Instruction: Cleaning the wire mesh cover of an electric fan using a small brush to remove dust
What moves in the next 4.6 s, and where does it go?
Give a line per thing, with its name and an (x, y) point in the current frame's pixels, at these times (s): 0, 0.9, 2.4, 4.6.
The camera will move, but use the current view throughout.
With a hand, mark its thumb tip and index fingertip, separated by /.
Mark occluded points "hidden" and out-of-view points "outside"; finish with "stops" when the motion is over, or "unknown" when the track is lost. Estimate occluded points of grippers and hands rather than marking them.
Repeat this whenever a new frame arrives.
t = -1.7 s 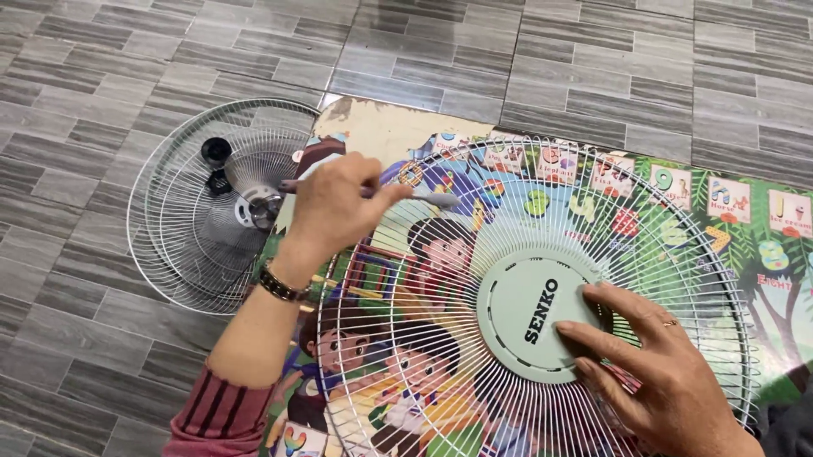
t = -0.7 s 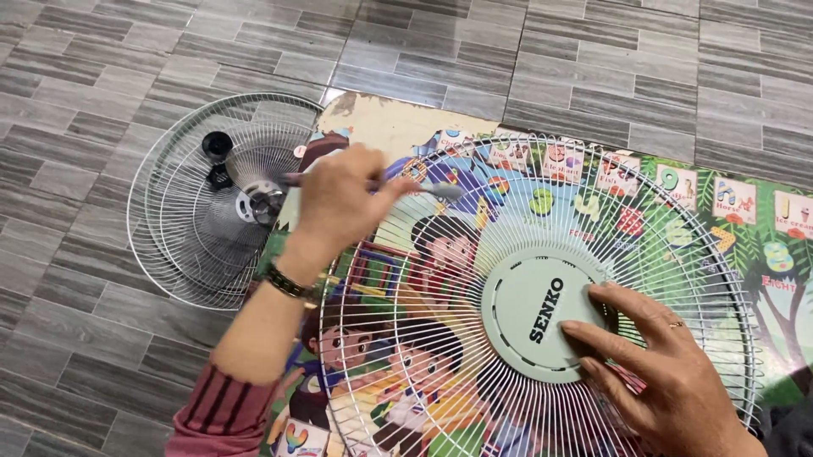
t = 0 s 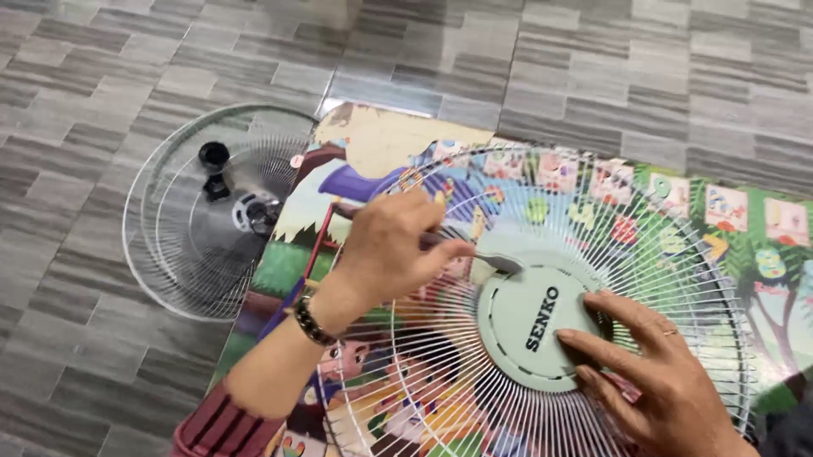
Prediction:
pink and gray toothbrush: (427, 237) (411, 224) (347, 217) (377, 266)
left hand: (475, 242)/(424, 243) (461, 231)/(413, 226) (381, 227)/(348, 223) (412, 278)/(377, 269)
right hand: (579, 374)/(565, 337) (576, 372)/(559, 336) (578, 374)/(562, 336) (773, 375)/(810, 324)

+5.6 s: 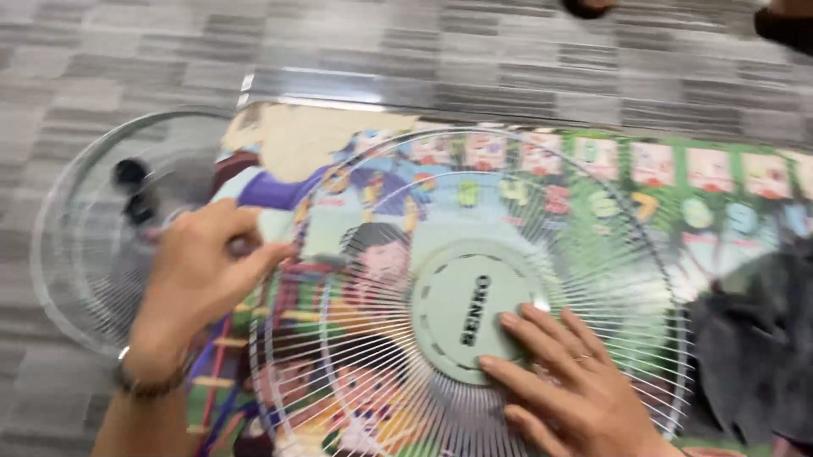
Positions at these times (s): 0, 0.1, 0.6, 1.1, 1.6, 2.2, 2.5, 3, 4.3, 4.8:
pink and gray toothbrush: (239, 246) (298, 271) (319, 270) (321, 264) (327, 267) (249, 240) (347, 260) (300, 251) (344, 288) (330, 277)
left hand: (303, 253)/(261, 260) (341, 278)/(300, 279) (352, 280)/(318, 280) (355, 265)/(311, 271) (366, 268)/(321, 274) (298, 235)/(264, 240) (385, 254)/(335, 259) (348, 246)/(304, 258) (387, 286)/(335, 292) (378, 281)/(328, 279)

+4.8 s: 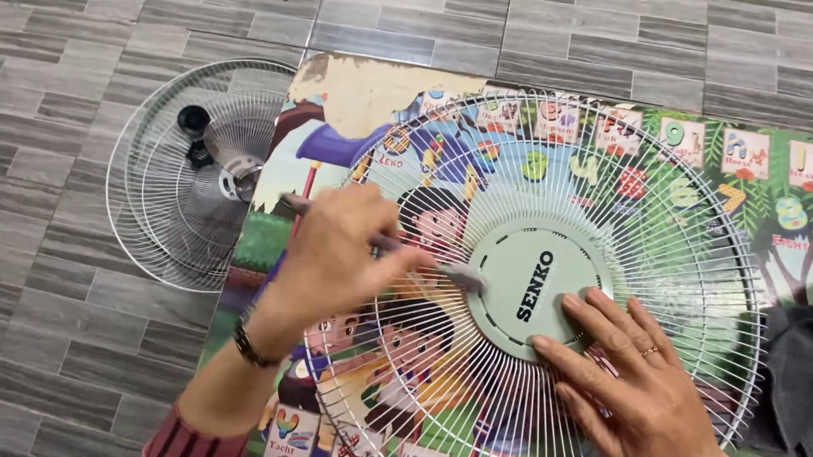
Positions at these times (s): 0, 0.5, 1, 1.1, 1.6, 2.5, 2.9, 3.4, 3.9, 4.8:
pink and gray toothbrush: (384, 242) (387, 255) (402, 270) (392, 268) (389, 285) (407, 294) (408, 283) (412, 297) (426, 311) (424, 316)
left hand: (431, 252)/(382, 245) (419, 266)/(375, 260) (445, 291)/(397, 275) (434, 291)/(384, 276) (426, 325)/(380, 300) (450, 322)/(407, 298) (460, 316)/(408, 295) (471, 338)/(420, 308) (486, 345)/(428, 323) (494, 340)/(434, 327)
right hand: (555, 391)/(539, 345) (555, 391)/(538, 348) (556, 392)/(539, 346) (557, 393)/(540, 346) (558, 392)/(542, 346) (560, 388)/(543, 343) (561, 383)/(542, 340) (562, 380)/(542, 339) (562, 380)/(542, 337) (564, 386)/(546, 327)

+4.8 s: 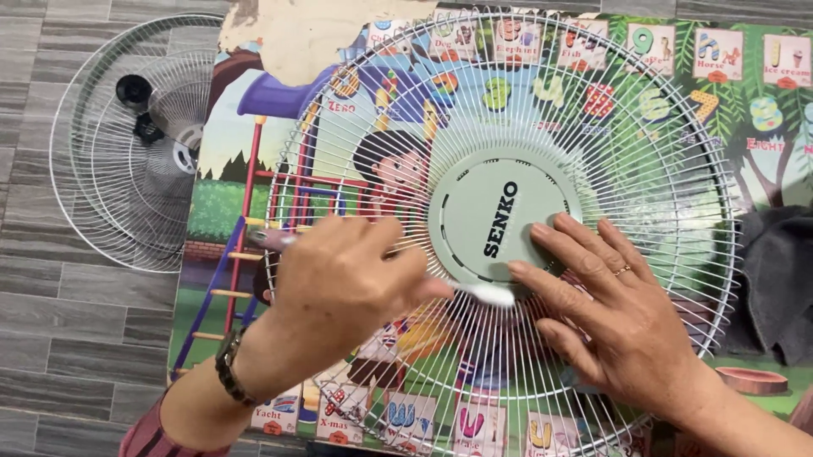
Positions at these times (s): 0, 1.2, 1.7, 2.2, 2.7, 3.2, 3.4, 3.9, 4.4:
pink and gray toothbrush: (381, 268) (431, 336) (422, 295) (413, 287) (446, 296) (461, 324) (418, 282) (401, 269) (458, 316)
left hand: (456, 284)/(396, 279) (496, 356)/(432, 344) (492, 303)/(425, 304) (498, 300)/(428, 300) (533, 304)/(459, 298) (534, 338)/(463, 329) (502, 295)/(432, 293) (496, 284)/(429, 280) (542, 325)/(470, 322)
right hand: (537, 322)/(515, 265) (578, 349)/(545, 239) (572, 355)/(542, 242) (569, 357)/(539, 245) (765, 294)/(684, 183) (743, 259)/(680, 181) (744, 259)/(684, 181) (745, 253)/(681, 180) (753, 252)/(683, 179)

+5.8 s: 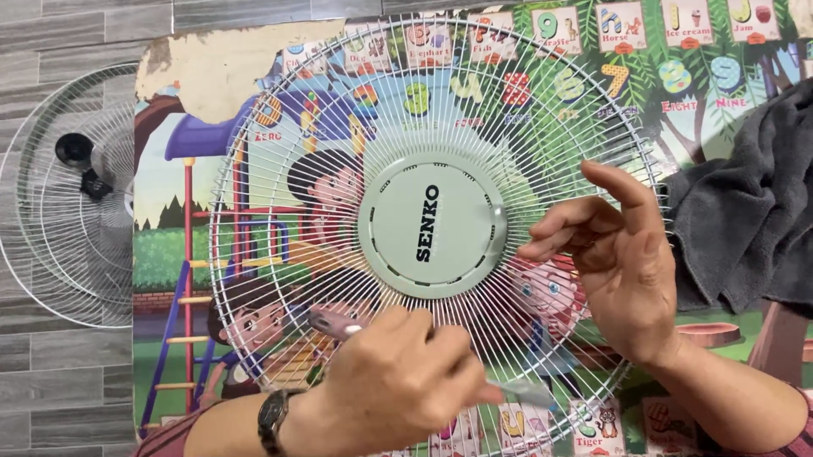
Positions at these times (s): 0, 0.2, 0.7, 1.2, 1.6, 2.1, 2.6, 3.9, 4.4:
pink and gray toothbrush: (432, 359) (346, 295) (308, 284) (305, 272) (335, 302) (326, 276) (350, 315) (395, 304) (379, 263)
left hand: (498, 375)/(440, 364) (434, 306)/(365, 308) (408, 300)/(339, 297) (396, 297)/(342, 291) (418, 353)/(343, 326) (401, 304)/(345, 288) (420, 355)/(364, 330) (461, 309)/(420, 301) (424, 262)/(432, 259)

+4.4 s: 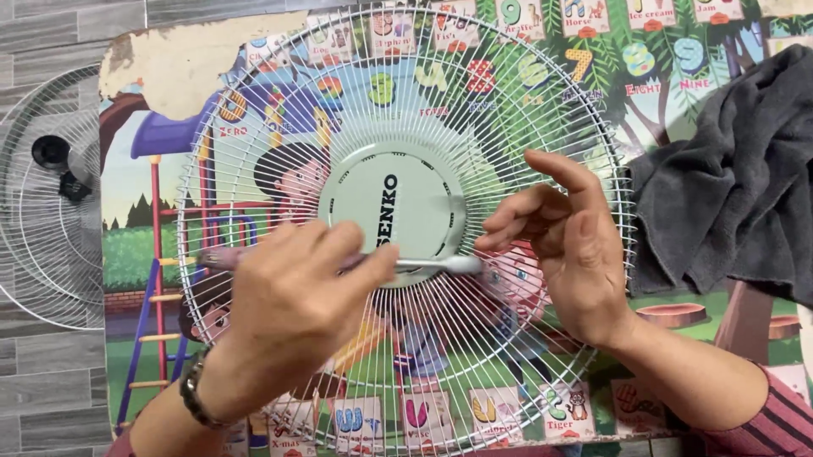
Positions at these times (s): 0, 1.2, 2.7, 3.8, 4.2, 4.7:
pink and gray toothbrush: (340, 261) (394, 304) (601, 173) (679, 148) (643, 158) (623, 146)
left hand: (386, 259)/(394, 255) (425, 314)/(441, 296) (408, 362)/(419, 251) (408, 362)/(420, 255) stops
right hand: (585, 213)/(530, 156) (563, 232)/(519, 182) (558, 193)/(588, 162) (718, 85)/(675, 143) (683, 139)/(646, 161) (671, 99)/(651, 125)

